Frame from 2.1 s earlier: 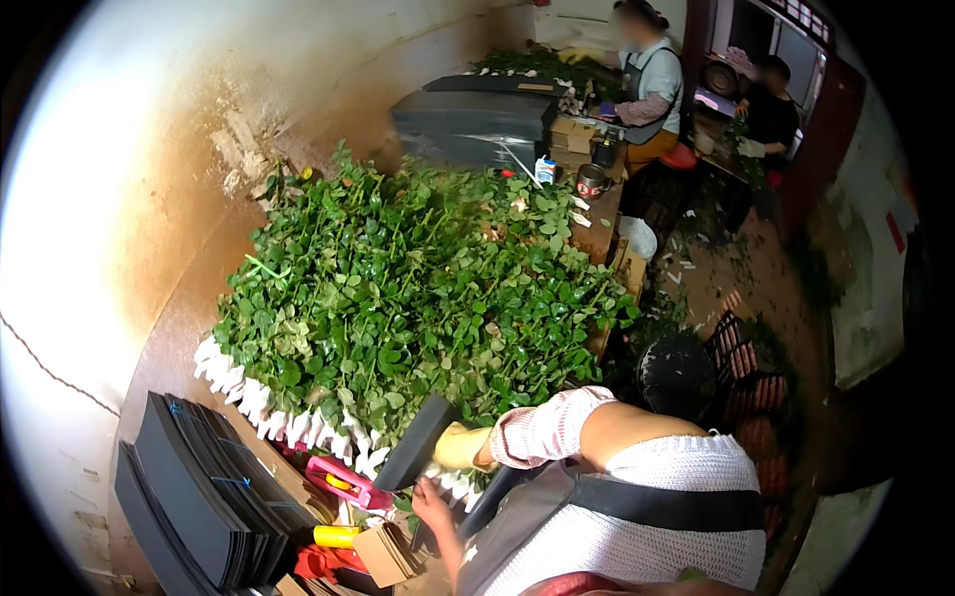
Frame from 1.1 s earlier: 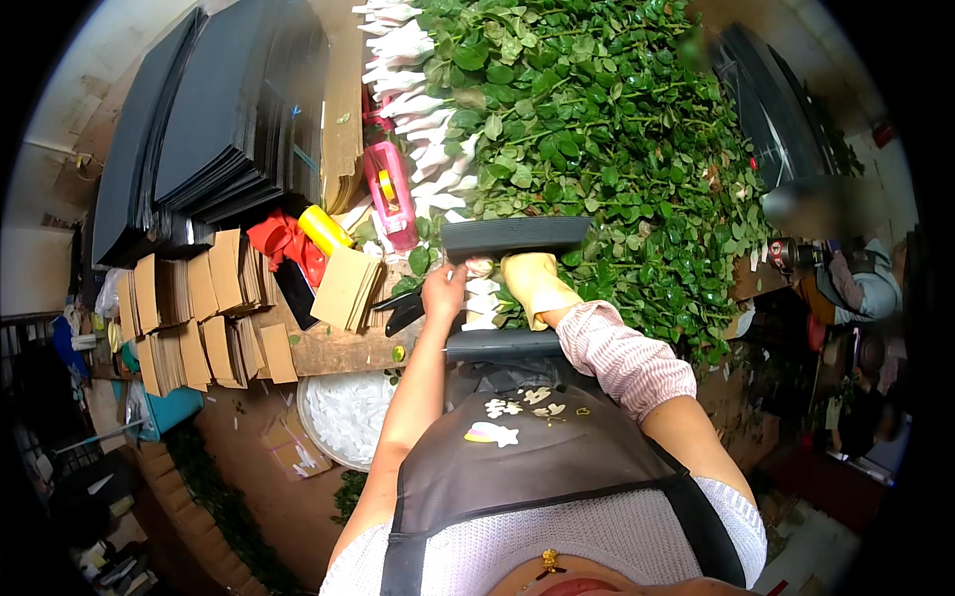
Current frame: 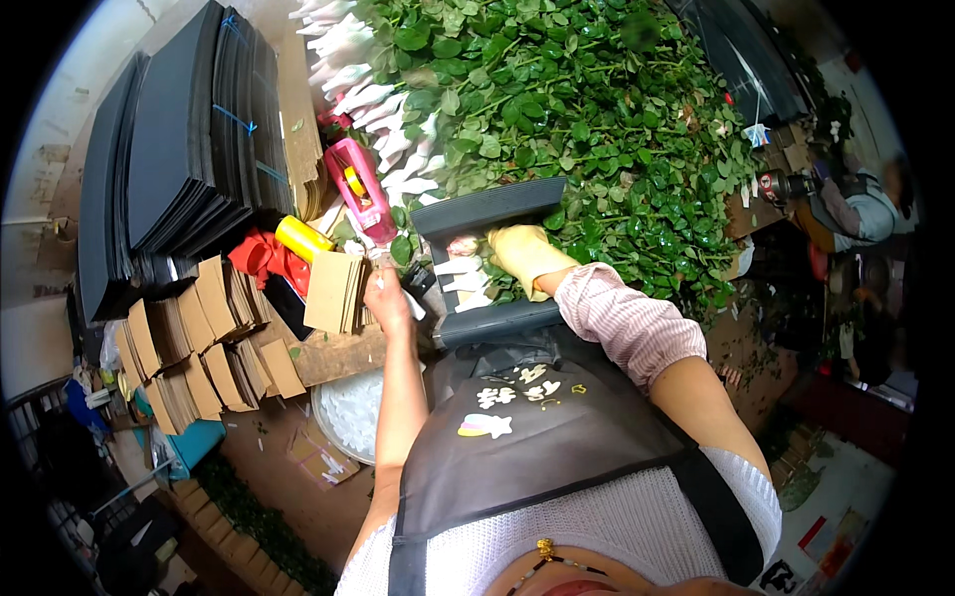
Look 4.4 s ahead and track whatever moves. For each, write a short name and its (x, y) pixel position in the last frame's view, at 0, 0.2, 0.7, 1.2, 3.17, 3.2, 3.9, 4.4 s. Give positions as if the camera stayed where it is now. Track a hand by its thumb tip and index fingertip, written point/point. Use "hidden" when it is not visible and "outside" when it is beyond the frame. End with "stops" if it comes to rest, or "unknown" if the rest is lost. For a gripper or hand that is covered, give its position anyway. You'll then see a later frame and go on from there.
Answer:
bunch of white bud sleeves: (398, 288) (428, 272) (392, 275) (426, 287) hidden hidden hidden hidden
left hand: (389, 262)/(399, 276) (451, 259)/(431, 267) (407, 277)/(401, 282) (441, 283)/(438, 280) (481, 304)/(443, 253) (481, 307)/(445, 255) (477, 290)/(453, 252) (477, 271)/(464, 256)
right hand: (496, 262)/(499, 242) (504, 267)/(501, 243) (487, 281)/(484, 257) (475, 270)/(474, 241) (497, 301)/(493, 292) (496, 300)/(495, 293) (492, 275)/(500, 266) (501, 270)/(494, 258)

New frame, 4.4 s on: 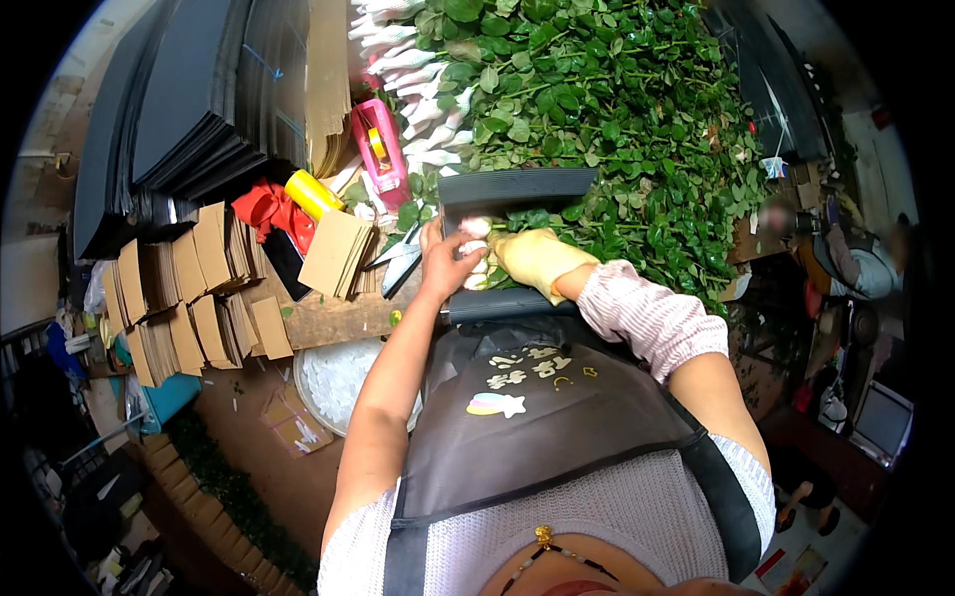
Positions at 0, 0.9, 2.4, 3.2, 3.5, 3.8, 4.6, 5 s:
black corrugated sheet: hidden hidden hidden (418, 128) (511, 144) (507, 151) (503, 153) (489, 156)
left hand: (484, 254)/(472, 238) (470, 245)/(455, 230) (260, 196)/(251, 186) (493, 266)/(503, 246) (451, 247)/(434, 257) (457, 255)/(434, 273) (502, 274)/(500, 232) (507, 265)/(505, 228)
right hand: (509, 257)/(503, 244) (498, 239)/(496, 233) (523, 310)/(509, 285) (518, 197)/(495, 196) (564, 246)/(570, 258) (532, 268)/(526, 258) (491, 262)/(478, 233) (433, 230)/(418, 195)

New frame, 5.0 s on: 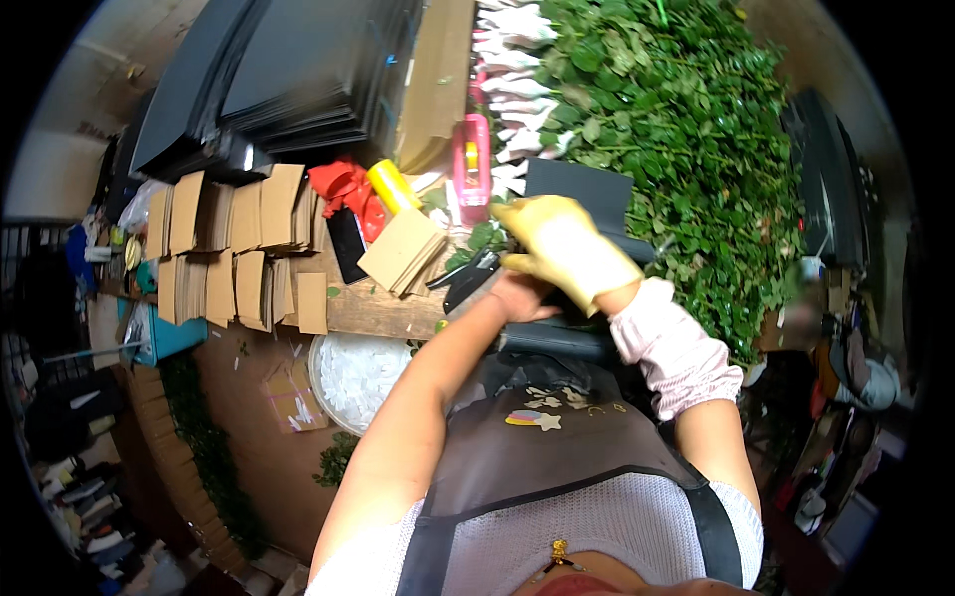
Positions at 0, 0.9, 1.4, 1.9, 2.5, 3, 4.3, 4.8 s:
black corrugated sheet: (579, 201) (581, 221) (593, 226) stops
small brown cardboard piece: (398, 249) (539, 294) (545, 286) (560, 295) (551, 298) (541, 308) (564, 276) (564, 276)
long-stemmed rose: hidden hidden hidden hidden hidden hidden (667, 333) (627, 353)
left hand: (560, 305)/(566, 270) (561, 310)/(577, 268) (519, 301)/(528, 268) (541, 314)/(557, 265) (535, 310)/(554, 261) (524, 314)/(534, 281) (530, 326)/(535, 258) (519, 322)/(535, 303)
right hand: (512, 254)/(506, 217) (540, 301)/(534, 289) (551, 292)/(561, 303) (558, 309)/(569, 313) (637, 219)/(643, 191) (642, 198)/(635, 167) (694, 341)/(693, 336) (682, 186)/(679, 179)

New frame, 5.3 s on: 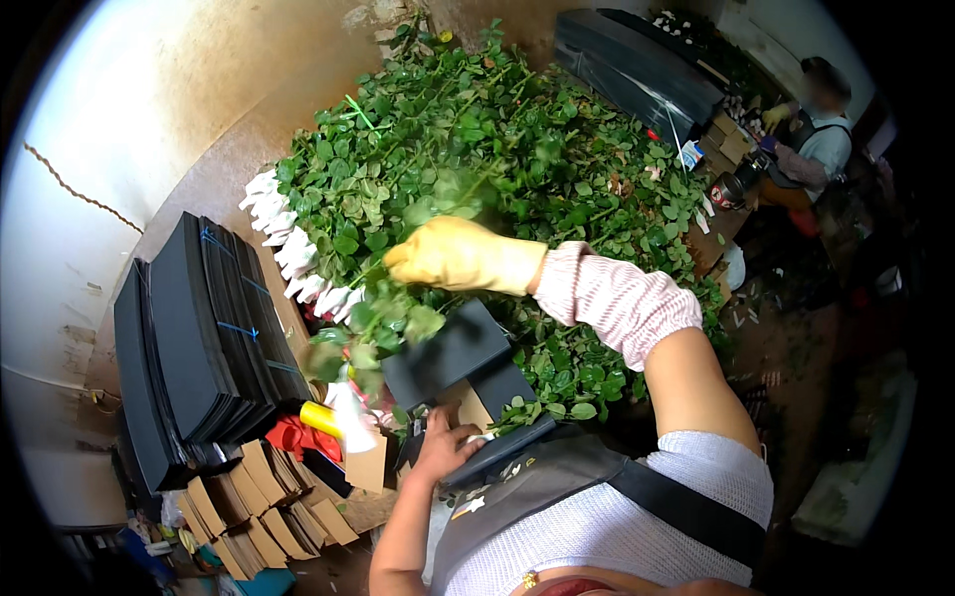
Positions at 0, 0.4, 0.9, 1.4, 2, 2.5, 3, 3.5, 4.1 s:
long-stemmed rose: (406, 283) (511, 225) (521, 358) (556, 394) hidden hidden hidden hidden hidden
long-stemmed rose: hidden hidden hidden hidden hidden (442, 261) (572, 347) (555, 382) hidden
left hand: (481, 445)/(478, 432) (483, 443)/(479, 429) (482, 440)/(471, 410) (475, 440)/(473, 419) (476, 431)/(473, 422) (476, 428)/(472, 422) (476, 426)/(446, 392) (475, 427)/(467, 403) (470, 414)/(446, 391)
right hand: (413, 279)/(407, 279) (513, 227)/(489, 217) (544, 348)/(506, 345) (532, 302)/(532, 290) (531, 297)/(518, 285) (461, 253)/(448, 254) (594, 343)/(588, 343) (466, 247)/(453, 227) (587, 330)/(571, 330)

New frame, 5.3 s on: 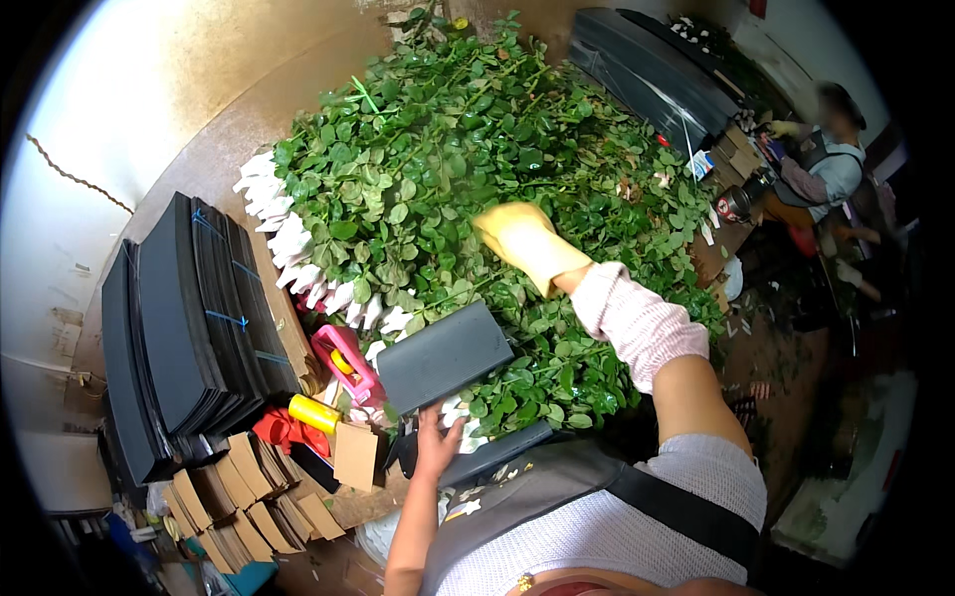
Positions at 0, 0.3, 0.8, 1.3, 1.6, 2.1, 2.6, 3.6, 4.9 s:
long-stemmed rose: hidden hidden (482, 308) (542, 348) (549, 342) hidden hidden hidden hidden
bunch of white bud sleeves: hidden hidden hidden (447, 391) (454, 381) (405, 416) (428, 410) (403, 439) (457, 469)
left hand: (463, 421)/(444, 400) (462, 419)/(442, 398) (461, 416)/(441, 393) (467, 410)/(450, 393) (470, 401)/(453, 389) (385, 415)/(396, 417) (435, 397)/(440, 404) (387, 433)/(395, 439) (461, 427)/(463, 438)
right hand: (492, 237)/(485, 228) (431, 188)/(427, 171) (515, 304)/(486, 301) (563, 355)/(543, 336) (483, 377)/(486, 367) (478, 382)/(488, 373) (480, 386)/(483, 377) (491, 397)/(485, 375) (503, 425)/(498, 415)

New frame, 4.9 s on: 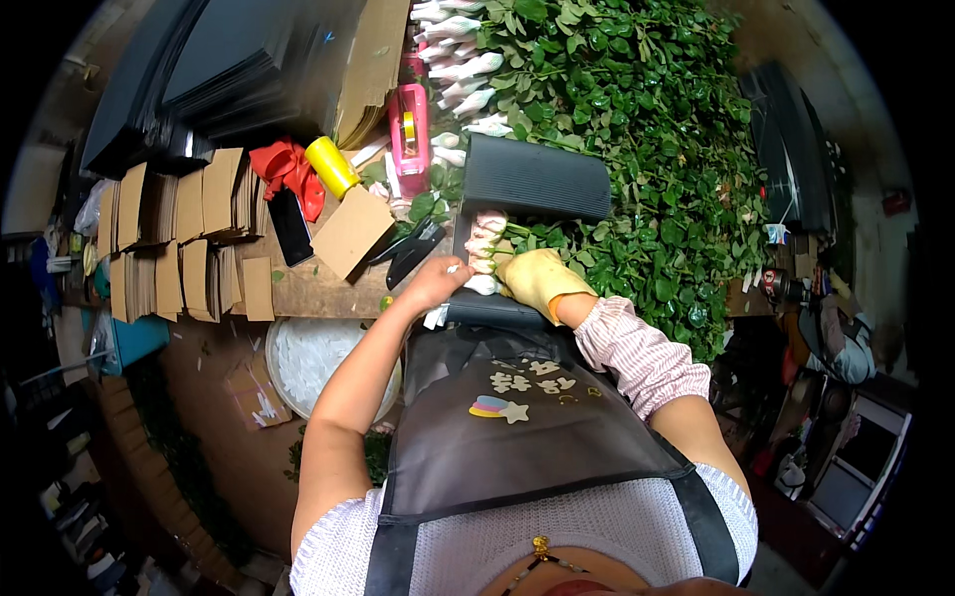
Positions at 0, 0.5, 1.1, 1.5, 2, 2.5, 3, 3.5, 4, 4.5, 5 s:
black corrugated sheet: (537, 182) (537, 182) (537, 182) (537, 182) (537, 182) (537, 182) (537, 182) (537, 182) (537, 182) (525, 171) (492, 296)
bunch of white bud sleeves: (439, 310) (308, 351) hidden hidden hidden hidden hidden hidden hidden hidden hidden
left hand: (473, 268)/(464, 282) (360, 357)/(340, 356) (479, 291)/(468, 238) (482, 279)/(468, 236) (485, 272)/(474, 241) (486, 265)/(471, 239) (487, 261)/(463, 224) (482, 246)/(461, 235) (475, 246)/(456, 234) (458, 235)/(444, 231) (434, 247)/(427, 240)
right hand: (515, 291)/(511, 280) (512, 289)/(510, 287) (504, 274)/(509, 262) (504, 280)/(503, 268) (501, 264)/(500, 257) (499, 244)/(507, 241) (500, 249)/(505, 241) (513, 249)/(504, 221) (505, 263)/(498, 229) (607, 185)/(598, 164) (535, 286)/(530, 239)

